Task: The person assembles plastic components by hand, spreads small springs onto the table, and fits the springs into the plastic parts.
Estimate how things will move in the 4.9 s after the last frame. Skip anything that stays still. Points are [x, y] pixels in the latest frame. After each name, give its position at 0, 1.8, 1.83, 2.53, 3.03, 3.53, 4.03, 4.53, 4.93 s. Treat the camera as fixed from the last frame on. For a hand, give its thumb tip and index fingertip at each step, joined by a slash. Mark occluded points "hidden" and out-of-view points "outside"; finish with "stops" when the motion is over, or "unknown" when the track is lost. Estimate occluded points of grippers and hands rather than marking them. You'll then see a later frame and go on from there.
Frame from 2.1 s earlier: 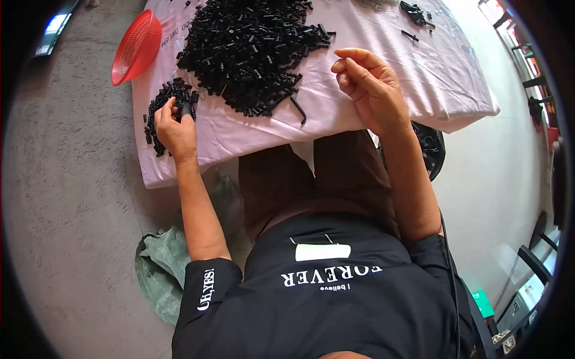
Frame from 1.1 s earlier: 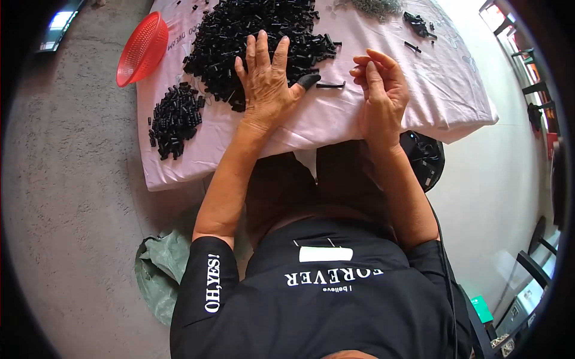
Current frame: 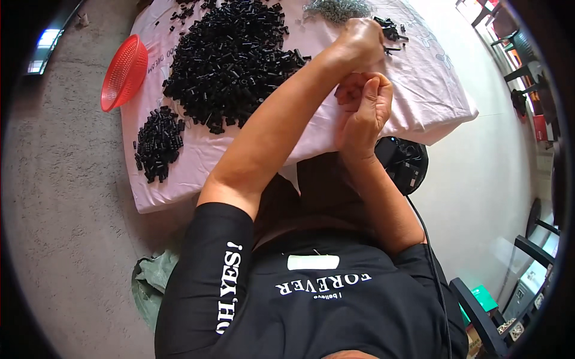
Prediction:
large heap of black plastic parts: [229, 63] [229, 63] [229, 63] [229, 63] [231, 69] [232, 68] [239, 63] stops
thin pale stick: hidden [211, 117] [211, 117] [190, 127] [192, 136] hidden hidden hidden hidden
left hand: [367, 49]/[371, 43] [199, 136]/[201, 120] [200, 137]/[201, 123] [185, 141]/[183, 137] [214, 95]/[187, 89] [251, 60]/[218, 42] [211, 51]/[206, 39] [203, 54]/[193, 48] [238, 42]/[233, 31]

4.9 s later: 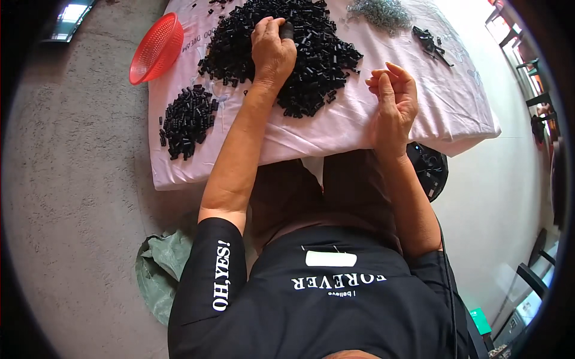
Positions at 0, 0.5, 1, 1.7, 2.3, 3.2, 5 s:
clump of small metal springs: hidden hidden hidden [392, 16] [392, 26] [384, 79] [361, 89]
left hand: [283, 31]/[279, 20] [307, 43]/[310, 28] [364, 32]/[362, 12] [408, 31]/outside [390, 34]/[382, 19] [353, 92]/[368, 69] [348, 132]/[346, 89]
right hand: [384, 76]/[386, 66] [381, 74]/[385, 65] [400, 77]/[401, 64] unknown

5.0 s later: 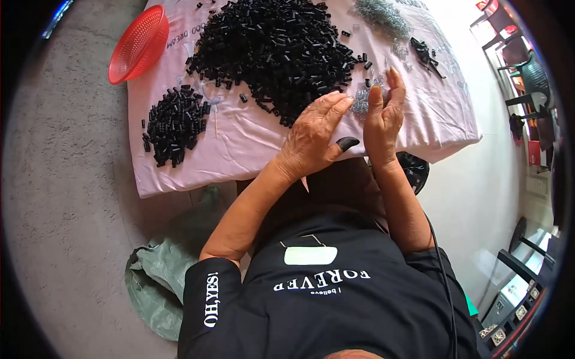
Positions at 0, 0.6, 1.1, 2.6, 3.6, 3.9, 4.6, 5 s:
large heap of black plastic parts: [272, 54] [272, 54] [272, 54] [272, 54] [267, 46] [275, 41] stops
left hand: [343, 138]/[344, 97] [330, 132]/[343, 96] [331, 134]/[345, 102] [314, 110]/[332, 93] [300, 76]/[315, 40] [295, 80]/[296, 66] [299, 76]/[307, 67] [317, 72]/[329, 60]
right hand: [364, 85]/[383, 70] [357, 91]/[369, 69] [354, 181]/[346, 175] [379, 63]/[376, 50] [341, 108]/[338, 69] [368, 60]/[364, 55] [354, 71]/[354, 66] [357, 65]/[358, 61]

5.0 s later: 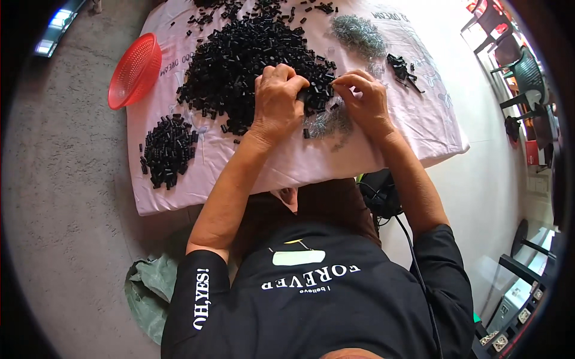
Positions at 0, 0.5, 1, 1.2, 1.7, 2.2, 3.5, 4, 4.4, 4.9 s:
small black plastic part: hidden [318, 90] [329, 95] [330, 87] [332, 85] [331, 87] [322, 106] [320, 109] stops
left hand: [297, 97]/[309, 85] [301, 101]/[316, 83] [317, 101]/[322, 96] [304, 101]/[310, 96] [292, 144]/[301, 132] [282, 142]/[291, 133] [289, 131]/[300, 119] [301, 125]/[314, 113] [307, 124]/[315, 114] [303, 128]/[314, 112]
right hand: [337, 87]/[338, 84] [330, 99]/[329, 92] [329, 105]/[328, 94] [331, 100]/[329, 92] [339, 89]/[335, 84] [337, 92]/[330, 86] [333, 102]/[326, 99] [326, 114]/[323, 108] stops

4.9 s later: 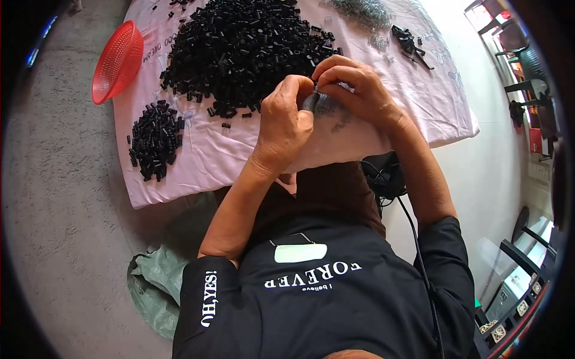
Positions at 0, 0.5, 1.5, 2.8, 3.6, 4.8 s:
small black plastic part: [315, 86] [316, 85] [316, 81] [318, 84] [328, 75] [325, 75]
left hand: [298, 108]/[309, 89] [300, 104]/[313, 85] [302, 104]/[311, 87] [295, 97]/[307, 83] [255, 116]/[265, 102] [275, 102]/[288, 88]
right hand: [322, 91]/[321, 86] [323, 92]/[324, 87] [324, 85]/[323, 81] [328, 86]/[321, 72] [332, 80]/[324, 71] [331, 79]/[324, 70]

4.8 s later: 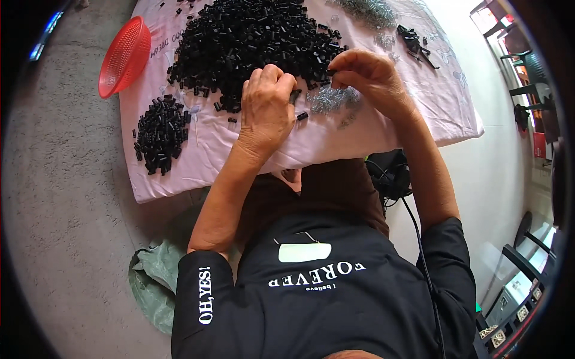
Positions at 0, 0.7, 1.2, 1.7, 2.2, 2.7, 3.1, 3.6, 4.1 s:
small black plastic part: [331, 72] [328, 78] [329, 80] [332, 77] [330, 79] [336, 73] [336, 72] [339, 76] [344, 83]
small black plastic part: [296, 92] [322, 81] [323, 82] [327, 79] [325, 80] [331, 75] [332, 76] [336, 79] [343, 86]
left hand: [281, 98]/[294, 85] [302, 94]/[314, 79] [304, 93]/[316, 83] [313, 87]/[321, 80] [308, 93]/[318, 84] [319, 85]/[324, 77] [315, 94]/[326, 77] [321, 96]/[326, 79] [328, 94]/[343, 67]
right hand: [337, 76]/[330, 67] [336, 79]/[329, 70] [335, 80]/[329, 75] [340, 78]/[336, 63] [336, 82]/[335, 69] [346, 72]/[343, 60] [346, 70]/[344, 60] [348, 72]/[341, 60] [350, 80]/[336, 59]

